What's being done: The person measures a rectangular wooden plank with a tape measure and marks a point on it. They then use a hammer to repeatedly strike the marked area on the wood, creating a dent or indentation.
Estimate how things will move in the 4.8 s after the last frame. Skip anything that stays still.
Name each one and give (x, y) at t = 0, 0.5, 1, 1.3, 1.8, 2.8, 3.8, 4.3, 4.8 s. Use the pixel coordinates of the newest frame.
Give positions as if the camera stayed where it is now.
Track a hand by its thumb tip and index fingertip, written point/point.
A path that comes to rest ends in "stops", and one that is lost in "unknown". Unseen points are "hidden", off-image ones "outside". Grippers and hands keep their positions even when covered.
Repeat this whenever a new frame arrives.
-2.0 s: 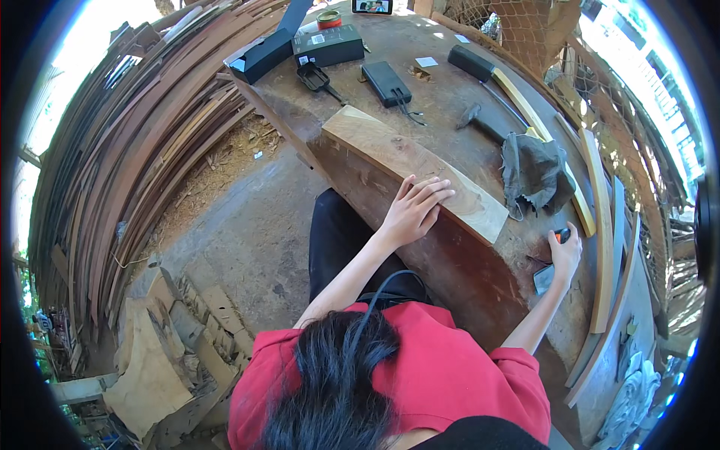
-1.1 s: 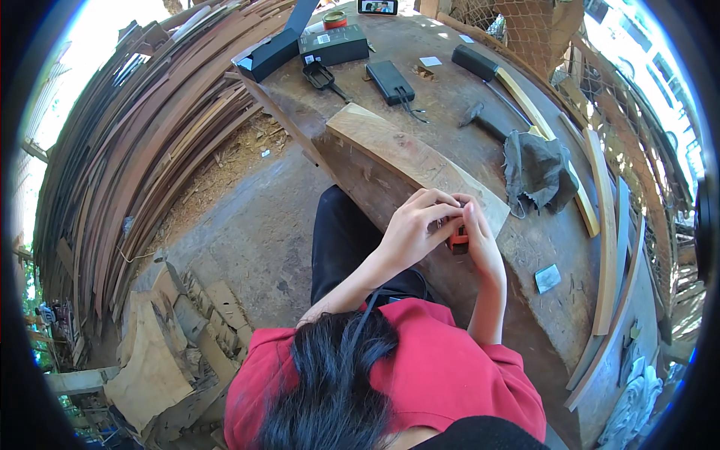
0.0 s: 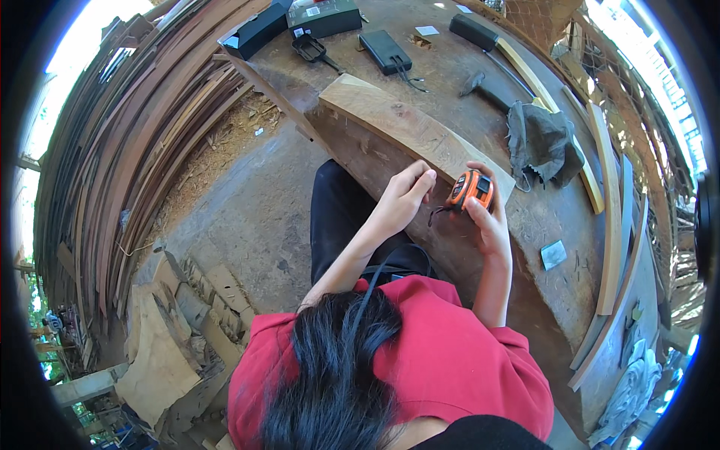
orange and black tape measure: (471, 191) (476, 183) (524, 208) (558, 234) (543, 233) (523, 224) (518, 219) stops
left hand: (431, 173)/(437, 190) (450, 188)/(456, 204) (413, 155)/(411, 163) (320, 79)/(318, 94) (321, 89)/(307, 93) (321, 85)/(310, 92) (324, 87)/(313, 96) stops
right hand: (464, 200)/(469, 166) (476, 186)/(484, 162) (511, 208)/(538, 196) (550, 230)/(571, 224) (534, 229)/(556, 223) (510, 221)/(536, 213) stops

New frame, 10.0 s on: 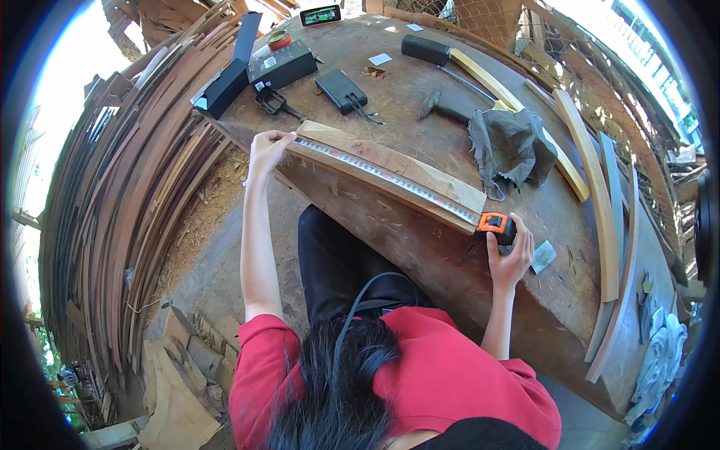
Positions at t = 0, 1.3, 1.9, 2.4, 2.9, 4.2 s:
orange and black tape measure: (497, 226) (457, 188) (440, 139) (434, 140) (437, 146) (436, 146)
left hand: (294, 134)/(290, 138) (435, 210)/(427, 223) (408, 198)/(412, 210) (413, 192)/(416, 210) (413, 195)/(418, 214) (411, 197)/(415, 216)
right hand: (487, 230)/(514, 215) (452, 187)/(466, 164) (432, 144)/(435, 118) (425, 148)/(428, 120) (427, 155)/(432, 129) (424, 156)/(430, 129)

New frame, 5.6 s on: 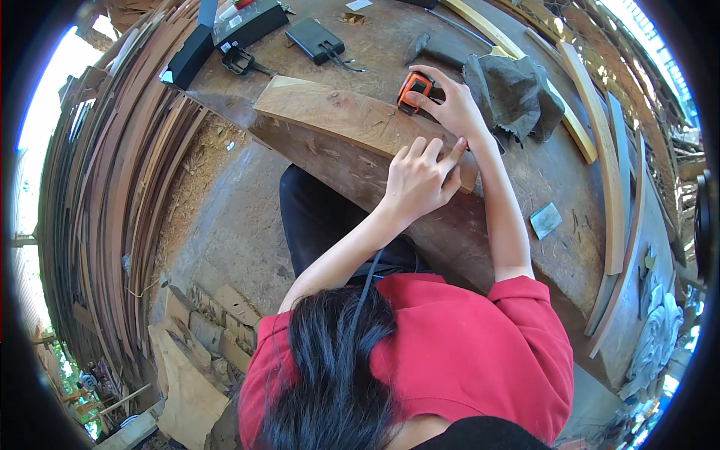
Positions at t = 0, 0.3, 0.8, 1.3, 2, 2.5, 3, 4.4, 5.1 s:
orange and black tape measure: (416, 91) (417, 90) (416, 90) (431, 84) (424, 88) (422, 87) stops
left hand: (451, 166)/(464, 141) (437, 150)/(436, 149) (412, 113)/(402, 122) (393, 149)/(392, 159) (389, 152)/(387, 167) stops
right hand: (406, 98)/(413, 70) (408, 94)/(416, 69) (413, 95)/(414, 68) (422, 94)/(428, 64) (415, 100)/(418, 67) (414, 100)/(417, 67) stops

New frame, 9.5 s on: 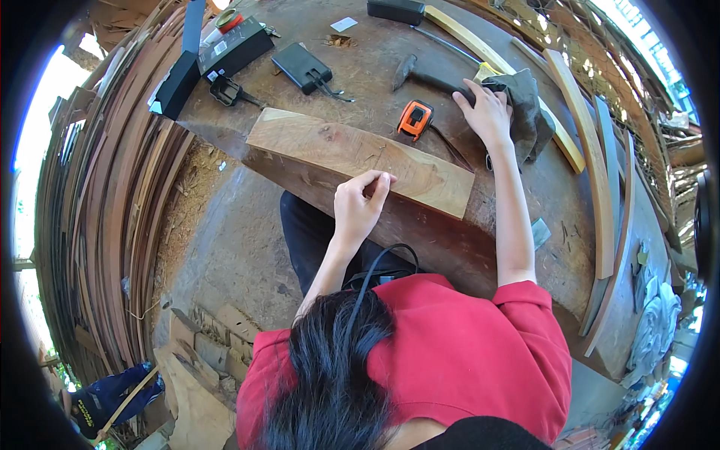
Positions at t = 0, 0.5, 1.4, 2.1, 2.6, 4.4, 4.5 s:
rectangular wooden plank: (361, 154) (361, 154) (362, 154) (394, 168) stops
dark-handled hammer: (441, 82) (453, 65) (592, 198) (457, 209) (443, 216) (448, 220) (448, 221)
grey cloth rag: (521, 114) (525, 112) (522, 129) stops
left hand: (385, 175)/(390, 180) (387, 174)/(392, 178) (354, 173)/(337, 120) (406, 197)/(374, 139) stops
right hand: (457, 97)/(467, 84) (468, 75)/(478, 74) (589, 193)/(569, 186) (458, 226)/(458, 228) (449, 231)/(452, 232) (443, 239)/(443, 237) (443, 239)/(443, 237)

